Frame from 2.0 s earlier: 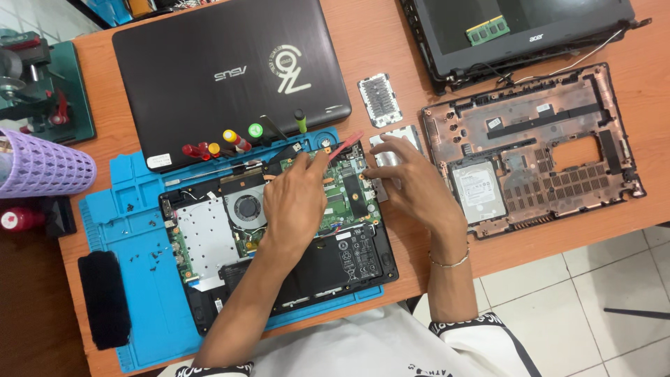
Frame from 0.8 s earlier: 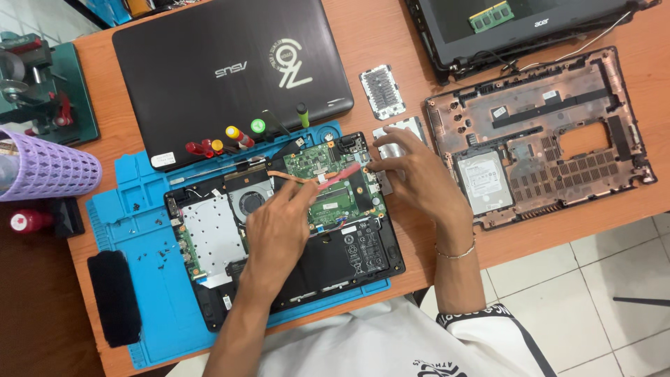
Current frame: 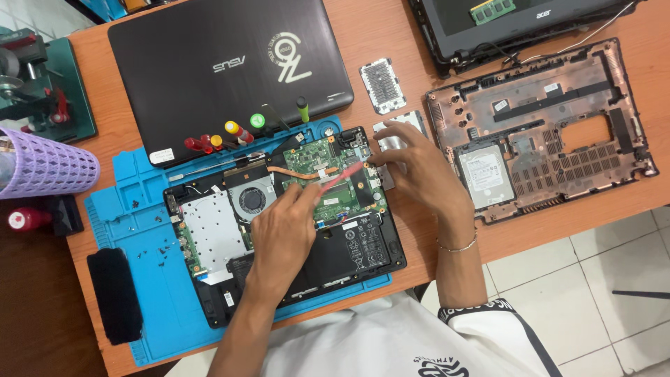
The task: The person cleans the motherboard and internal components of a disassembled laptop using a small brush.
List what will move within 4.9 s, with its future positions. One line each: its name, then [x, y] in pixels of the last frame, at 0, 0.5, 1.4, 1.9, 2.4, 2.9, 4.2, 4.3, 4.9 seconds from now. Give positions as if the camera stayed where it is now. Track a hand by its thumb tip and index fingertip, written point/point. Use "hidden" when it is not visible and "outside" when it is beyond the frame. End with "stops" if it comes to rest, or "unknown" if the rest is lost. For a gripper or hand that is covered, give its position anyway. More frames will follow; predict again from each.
small pink brush: [337, 179] [349, 207] [353, 210] [354, 205] [360, 201] [364, 209] [362, 191] [353, 189] [346, 185]
left hand: [315, 200]/[316, 192] [322, 222]/[326, 214] [319, 231]/[328, 221] [328, 224]/[333, 213] [330, 221]/[340, 207] [326, 227]/[340, 216] [321, 207]/[337, 192] [317, 204]/[329, 192] [317, 203]/[322, 192]
right hand: [390, 170]/[371, 160] [381, 168]/[373, 158] [376, 170]/[376, 161] [375, 170]/[374, 160] [375, 170]/[373, 158] [375, 169]/[372, 158] [388, 165]/[375, 150] stops

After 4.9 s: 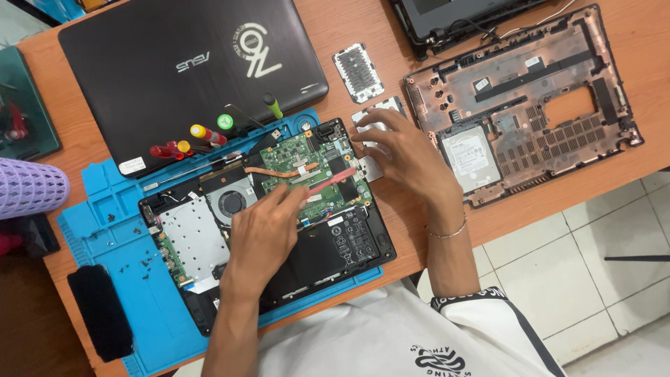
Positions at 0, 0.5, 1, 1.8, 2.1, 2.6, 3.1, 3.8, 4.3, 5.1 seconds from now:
small pink brush: [327, 182] [331, 191] [337, 183] [337, 184] [330, 176] [328, 180] [328, 175] [335, 178] [321, 169] [319, 157]
left hand: [298, 203]/[303, 191] [300, 208]/[306, 198] [308, 201]/[313, 188] [303, 199]/[311, 188] [299, 196]/[304, 185] [300, 197]/[306, 186] [299, 194]/[304, 182] [301, 199]/[312, 182] [293, 190]/[299, 178] [291, 180]/[295, 168]
right hand: [367, 156]/[355, 140] [366, 156]/[353, 137] [368, 154]/[354, 137] [372, 158]/[354, 136] [366, 157]/[355, 136] [358, 177]/[352, 147] [364, 184]/[351, 147] stops

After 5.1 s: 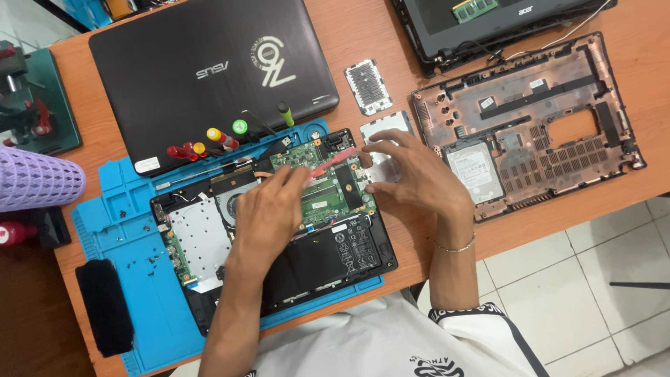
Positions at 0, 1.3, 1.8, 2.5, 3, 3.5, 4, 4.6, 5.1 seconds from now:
small pink brush: [329, 163] [312, 177] [322, 180] [319, 179] [312, 174] [316, 176] [307, 172] [298, 156] [293, 154]
left hand: [300, 184]/[305, 173] [287, 195]/[289, 187] [296, 196]/[299, 189] [291, 193]/[298, 185] [283, 193]/[288, 184] [289, 192]/[292, 184] [279, 192]/[286, 181] [275, 177]/[278, 170] [267, 177]/[271, 170]
right hand: [370, 196]/[366, 150] [368, 194]/[362, 151] [366, 195]/[359, 158] [363, 194]/[356, 159] [359, 190]/[355, 159] [358, 190]/[354, 158] [357, 190]/[354, 159] [356, 188]/[353, 160] [351, 186]/[347, 163]

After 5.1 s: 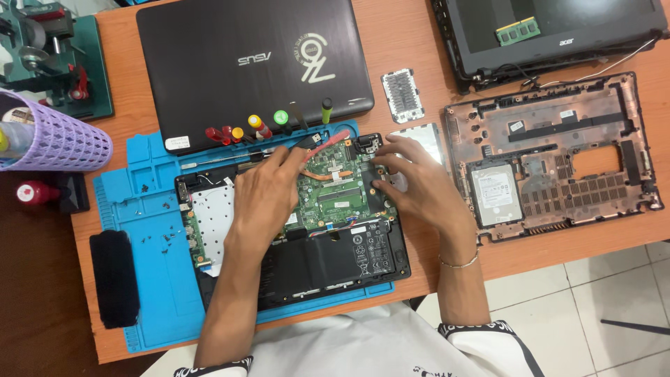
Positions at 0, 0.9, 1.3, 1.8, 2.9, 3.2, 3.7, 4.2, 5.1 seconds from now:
small pink brush: [323, 146] [323, 159] [330, 156] [312, 156] [282, 174] [283, 176] [303, 177] [308, 167] [326, 161]
left hand: [295, 165]/[300, 158] [295, 179]/[299, 172] [297, 179]/[306, 163] [285, 176]/[292, 166] [259, 193]/[259, 186] [261, 197]/[262, 192] [280, 197]/[280, 193] [284, 185]/[283, 179] [303, 177]/[301, 172]

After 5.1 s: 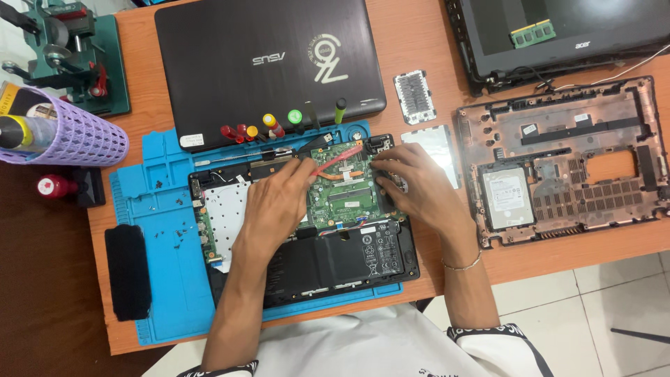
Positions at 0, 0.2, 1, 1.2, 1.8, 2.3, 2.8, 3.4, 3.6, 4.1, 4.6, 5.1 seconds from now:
small pink brush: [335, 160] [337, 153] [295, 159] [304, 160] [343, 174] [345, 181] [348, 191] [344, 201] [340, 203] [322, 204] [308, 213] [309, 217]
left hand: [312, 176]/[310, 171] [313, 174]/[312, 167] [274, 181]/[275, 176] [281, 183]/[282, 176] [315, 190]/[321, 182] [318, 198]/[321, 192] [322, 207]/[323, 200] [308, 216]/[320, 207] [311, 217]/[315, 209] [291, 221]/[298, 209] [282, 229]/[285, 223] [284, 233]/[287, 225]

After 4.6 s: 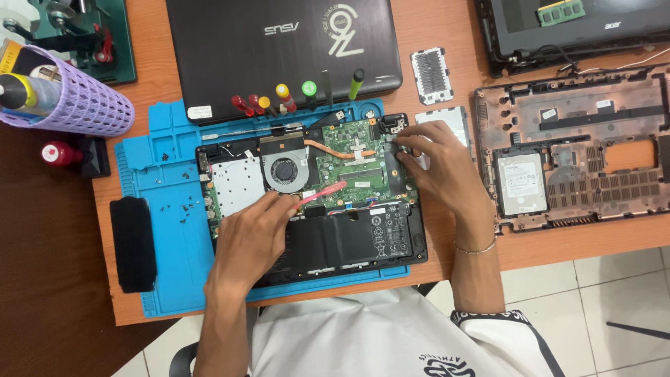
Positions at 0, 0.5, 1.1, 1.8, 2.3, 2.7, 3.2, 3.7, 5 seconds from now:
small pink brush: [318, 195] [320, 199] [317, 211] [326, 208] [329, 211] [341, 206] [355, 202] [354, 203] [376, 196]
left hand: [291, 210]/[294, 204] [293, 214]/[296, 206] [292, 227]/[294, 220] [300, 221]/[303, 213] [301, 221]/[304, 215] [312, 217]/[314, 212] [328, 213]/[331, 205] [326, 212]/[329, 206] [345, 208]/[349, 199]

